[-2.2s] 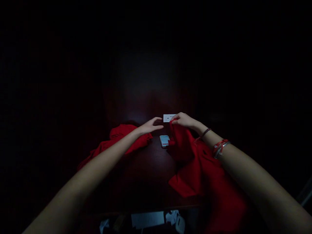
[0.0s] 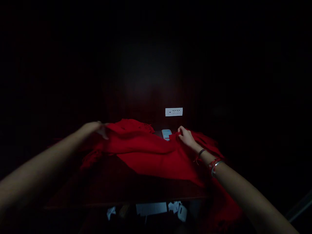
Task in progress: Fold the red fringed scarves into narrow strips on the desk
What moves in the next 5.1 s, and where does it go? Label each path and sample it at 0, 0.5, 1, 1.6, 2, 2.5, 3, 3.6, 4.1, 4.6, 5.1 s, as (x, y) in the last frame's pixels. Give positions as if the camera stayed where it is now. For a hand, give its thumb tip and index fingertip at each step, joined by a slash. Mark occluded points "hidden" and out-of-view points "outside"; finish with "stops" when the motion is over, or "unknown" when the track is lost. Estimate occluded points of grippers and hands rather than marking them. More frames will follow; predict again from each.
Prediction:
red fringed scarf: (151, 155) (151, 146) (153, 141) (137, 130) (141, 139) (147, 146) (142, 153) (149, 161) (147, 137) (150, 160) (142, 140)
right hand: (180, 134)/(177, 131) (176, 135)/(174, 135) (173, 126)/(169, 125) (191, 120)/(191, 118) (194, 117)/(193, 115) (185, 126)/(180, 115) (176, 129)/(170, 128) (178, 133)/(179, 135) (187, 105)/(187, 109) (171, 114)/(170, 116) unknown

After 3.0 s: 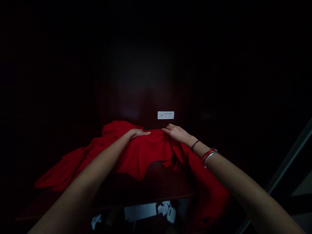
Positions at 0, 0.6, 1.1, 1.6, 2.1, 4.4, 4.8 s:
red fringed scarf: (134, 155) (140, 163) (139, 139) (142, 161) (135, 142) (131, 164) (135, 168)
left hand: (152, 133)/(148, 133) (153, 144)/(154, 141) (148, 115)/(146, 114) (160, 126)/(161, 124) (139, 96)/(138, 98) unknown
right hand: (167, 132)/(162, 130) (169, 135)/(170, 138) (178, 110)/(178, 113) (163, 118)/(163, 120) unknown

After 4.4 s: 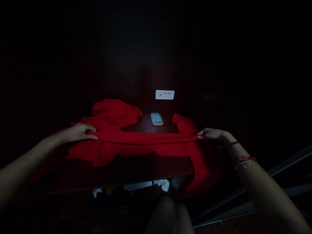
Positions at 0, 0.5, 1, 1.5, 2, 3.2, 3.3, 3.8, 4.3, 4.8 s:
red fringed scarf: (124, 143) (128, 147) (131, 148) (131, 145) (130, 143) (132, 123) (132, 127) (131, 124) (132, 135) (135, 143)

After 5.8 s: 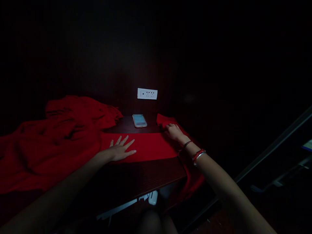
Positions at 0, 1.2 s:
red fringed scarf: (110, 146) (122, 152)
left hand: (135, 151)/(133, 140) (147, 139)/(137, 134)
right hand: (164, 132)/(164, 129) (181, 128)/(179, 127)

